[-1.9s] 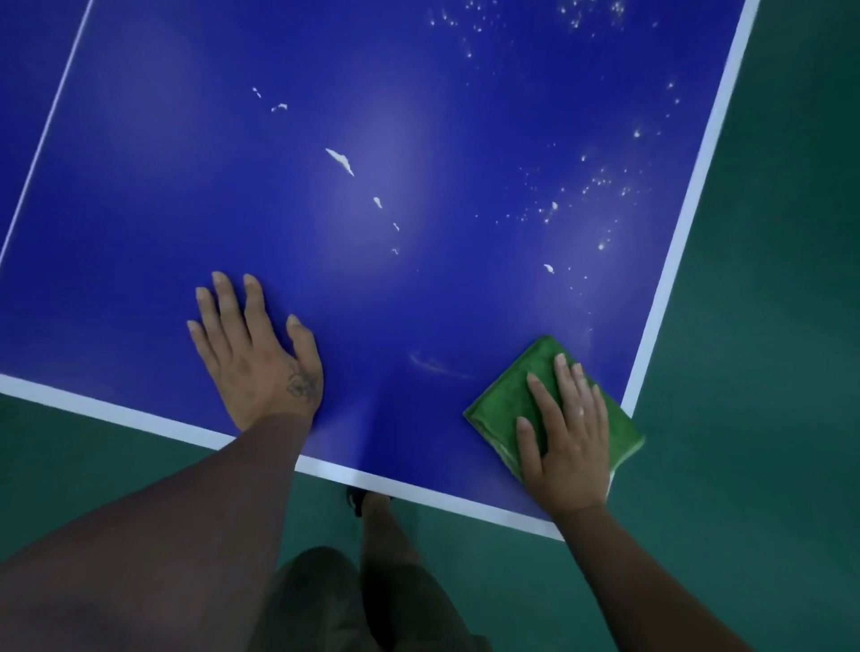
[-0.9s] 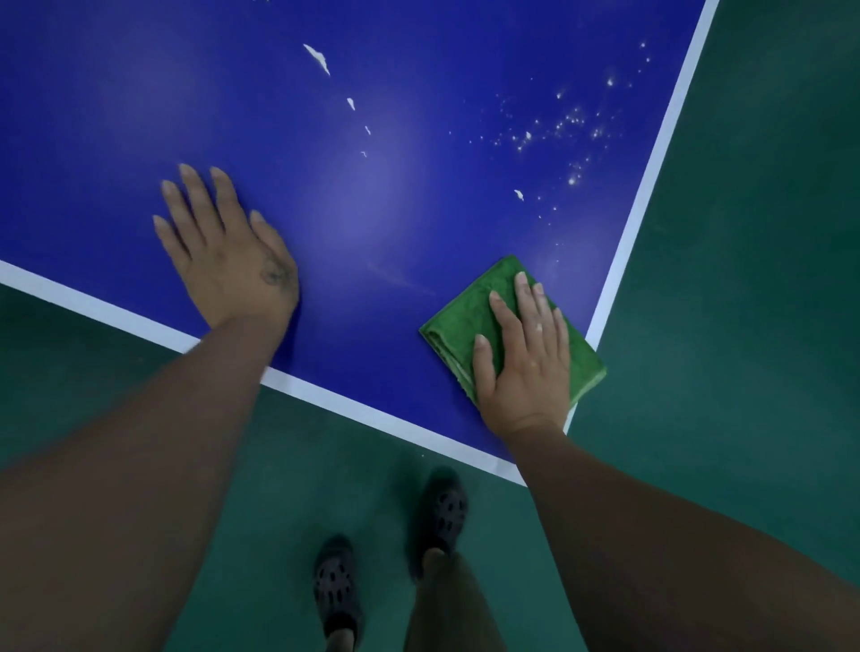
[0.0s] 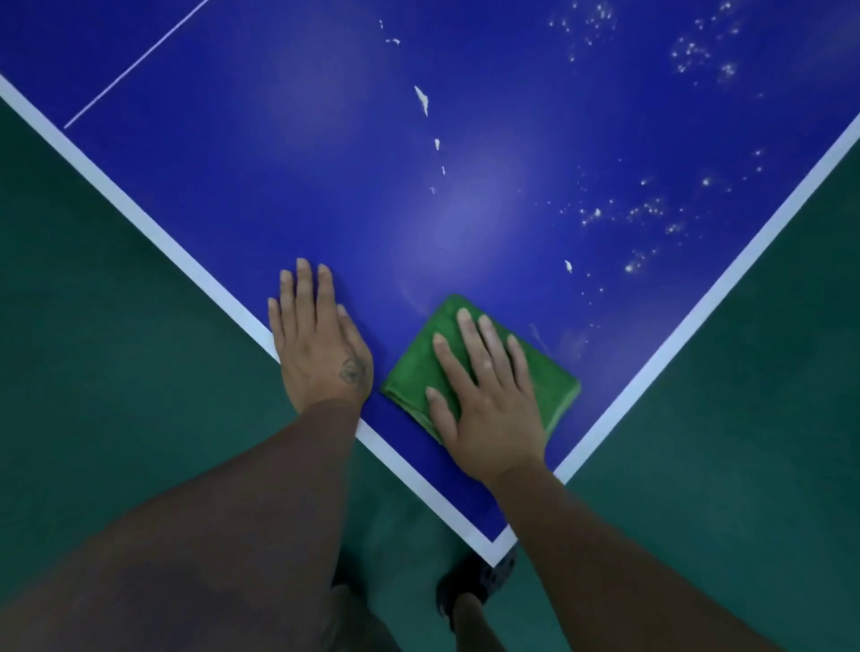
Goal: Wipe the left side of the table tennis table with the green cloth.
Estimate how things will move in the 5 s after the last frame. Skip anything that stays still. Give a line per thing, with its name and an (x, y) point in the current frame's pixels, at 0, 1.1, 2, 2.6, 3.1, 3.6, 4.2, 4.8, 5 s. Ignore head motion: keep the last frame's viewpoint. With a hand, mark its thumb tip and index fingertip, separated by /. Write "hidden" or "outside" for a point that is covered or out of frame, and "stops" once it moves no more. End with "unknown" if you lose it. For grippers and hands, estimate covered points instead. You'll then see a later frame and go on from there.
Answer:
green folded cloth: (480, 386) (444, 261) (532, 248) (527, 240) (387, 428) (495, 332) (534, 400) (592, 328) (606, 266)
left hand: (329, 306)/(311, 268) (326, 308)/(312, 267) (371, 351)/(339, 317) (377, 474)/(421, 475) (282, 525)/(294, 510) (322, 255)/(291, 219) (314, 249)/(290, 213) (355, 253)/(301, 234) (354, 253)/(301, 236)
right hand: (435, 379)/(447, 329) (402, 262)/(409, 209) (495, 253)/(498, 198) (487, 240)/(498, 186) (348, 468)/(317, 413) (460, 348)/(453, 294) (502, 428)/(478, 377) (555, 347)/(546, 291) (576, 293)/(553, 245)

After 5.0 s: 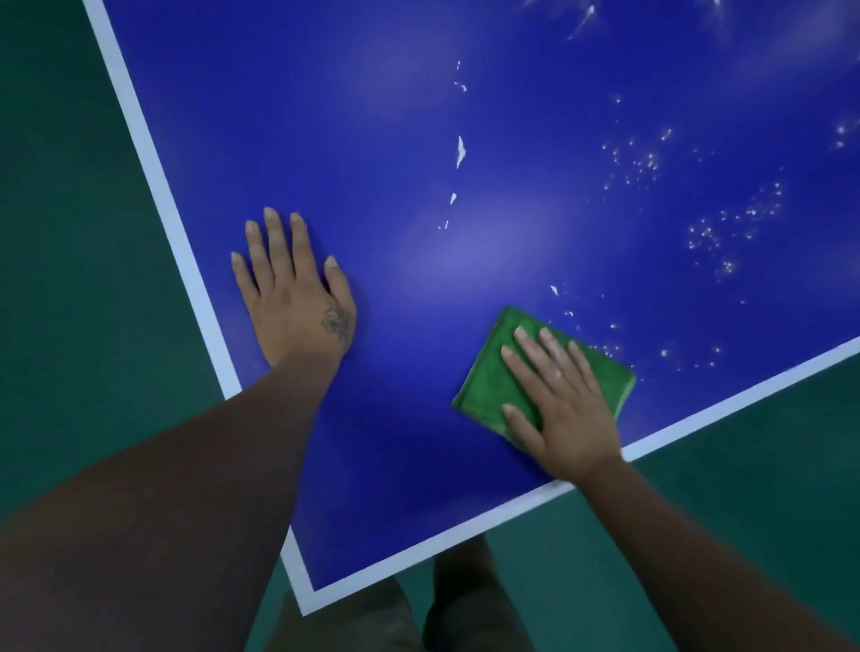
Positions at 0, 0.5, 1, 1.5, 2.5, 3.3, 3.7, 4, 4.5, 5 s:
green folded cloth: (543, 387) (542, 353) (457, 193) (482, 221) (504, 57) outside (440, 123) (528, 110) (535, 225) (517, 228)
left hand: (325, 259)/(284, 217) (319, 252)/(283, 212) (310, 252)/(282, 216) (312, 252)/(285, 216) (338, 195)/(279, 174) stops
right hand: (506, 397)/(509, 343) (503, 361)/(512, 306) (415, 200)/(421, 144) (448, 241)/(448, 183) (468, 45)/outside outside (401, 110)/(429, 60) (494, 95)/(522, 52) (509, 203)/(521, 168) (491, 211)/(513, 158)

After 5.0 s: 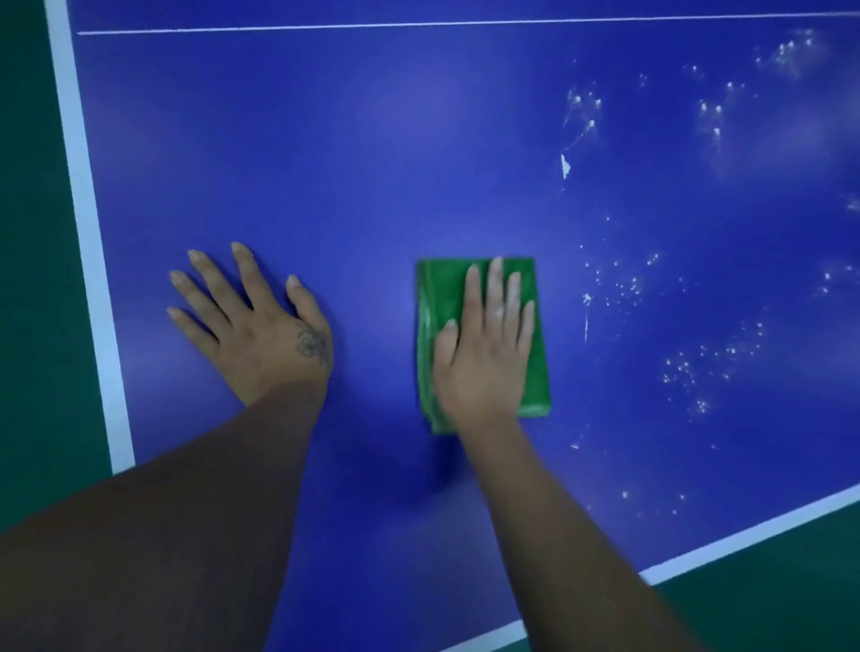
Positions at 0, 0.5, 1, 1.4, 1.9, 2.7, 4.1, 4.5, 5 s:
green folded cloth: (481, 343) (546, 359) (549, 358) (553, 360) (542, 441) (559, 523) (680, 384) (681, 347) (656, 416)
left hand: (285, 282)/(223, 251) (284, 282)/(222, 253) (296, 295)/(244, 261) (409, 494)/(371, 447) (408, 495)/(377, 451) (407, 493)/(378, 452) (455, 444)/(391, 437) stops
right hand: (456, 321)/(487, 269) (521, 338)/(538, 288) (521, 336)/(539, 284) (520, 340)/(541, 289) (507, 425)/(523, 368) (522, 515)/(523, 458) (646, 388)/(638, 336) (648, 346)/(641, 297) (623, 407)/(630, 353)

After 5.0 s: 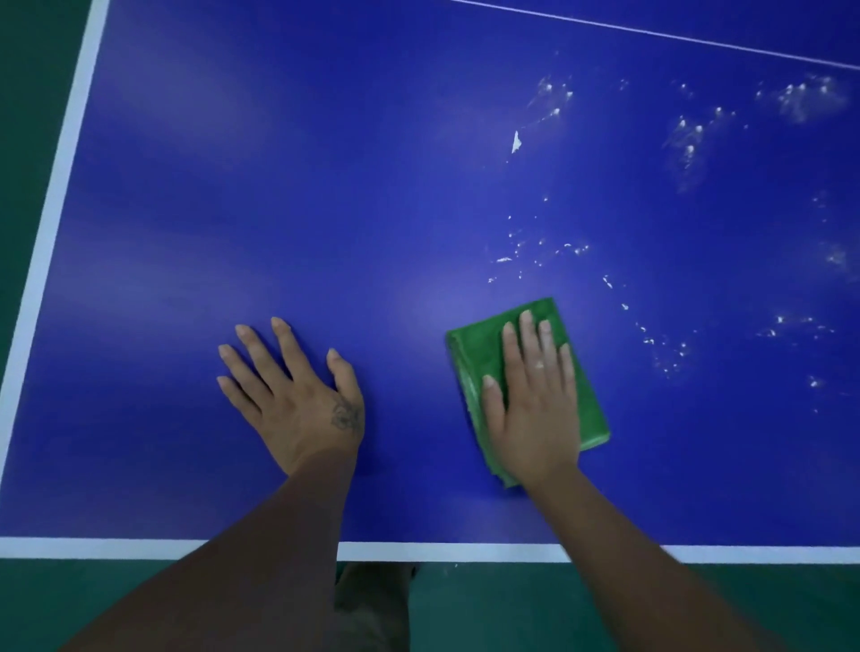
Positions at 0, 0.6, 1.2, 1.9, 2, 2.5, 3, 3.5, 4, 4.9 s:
green folded cloth: (528, 390) (503, 254) (520, 290) (513, 194) (512, 211) (425, 119) (527, 140) (505, 46) (598, 121) (517, 180)
left hand: (323, 355)/(264, 327) (320, 358)/(282, 320) (378, 221)/(334, 186) stops
right hand: (497, 372)/(521, 323) (470, 240)/(492, 192) (485, 283)/(501, 231) (498, 199)/(507, 146) (499, 225)/(502, 167) (395, 121)/(392, 80) (505, 142)/(516, 104) (473, 38)/(492, 1) (580, 110)/(608, 80) (492, 180)/(519, 130)

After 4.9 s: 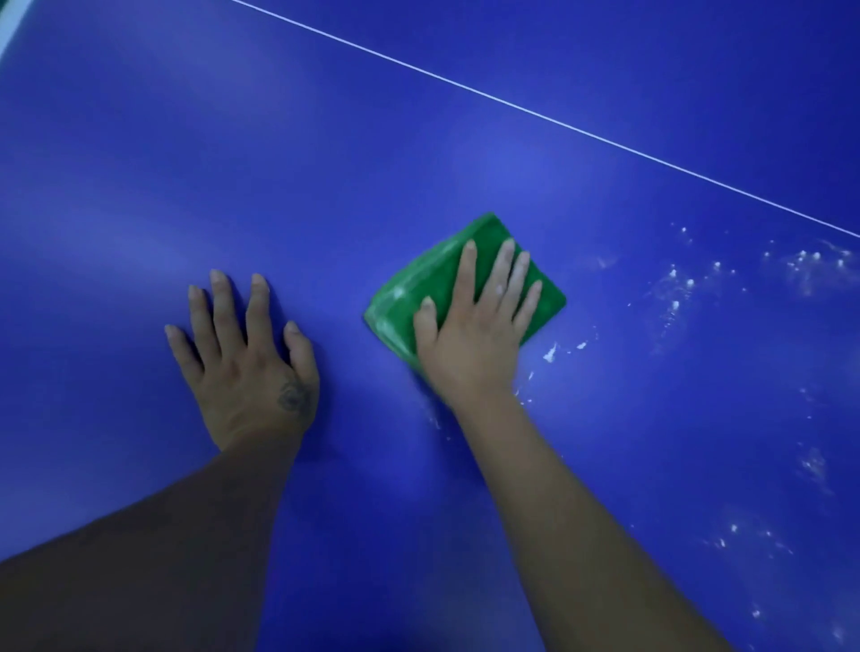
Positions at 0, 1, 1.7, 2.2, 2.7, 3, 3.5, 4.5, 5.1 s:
green folded cloth: (465, 307) (557, 298) (549, 450) (560, 318) (476, 389) (551, 445) (469, 568) (569, 627) (627, 647)
left hand: (283, 325)/(244, 278) (332, 457)/(284, 412) (330, 457)/(280, 415) (334, 458)/(280, 414) (328, 459)/(279, 416) (326, 461)/(278, 418) stops
right hand: (434, 302)/(481, 249) (525, 278)/(579, 246) (510, 463)/(521, 398) (516, 312)/(546, 256) (431, 374)/(476, 320) (509, 435)/(532, 377) (427, 547)/(447, 487) (551, 604)/(538, 541) (595, 639)/(566, 581)

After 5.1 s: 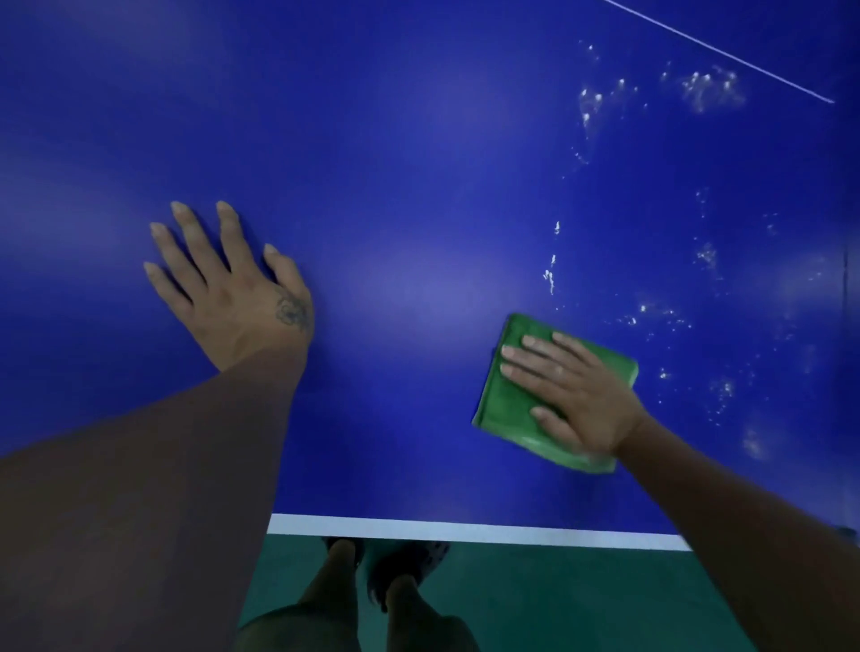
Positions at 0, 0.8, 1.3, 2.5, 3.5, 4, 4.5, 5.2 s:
green folded cloth: (555, 394) (579, 281) (585, 239) (547, 175) (583, 35) (661, 109) (588, 105) (626, 126)
left hand: (263, 249)/(206, 206) (405, 241)/(360, 197) (411, 229)/(367, 185) (445, 129)/(404, 79) stops
right hand: (529, 399)/(502, 354) (551, 281)/(528, 236) (554, 235)/(538, 189) (529, 190)/(546, 121) (555, 4)/outside (654, 91)/(694, 74) (573, 88)/(609, 62) (614, 108)/(650, 85)

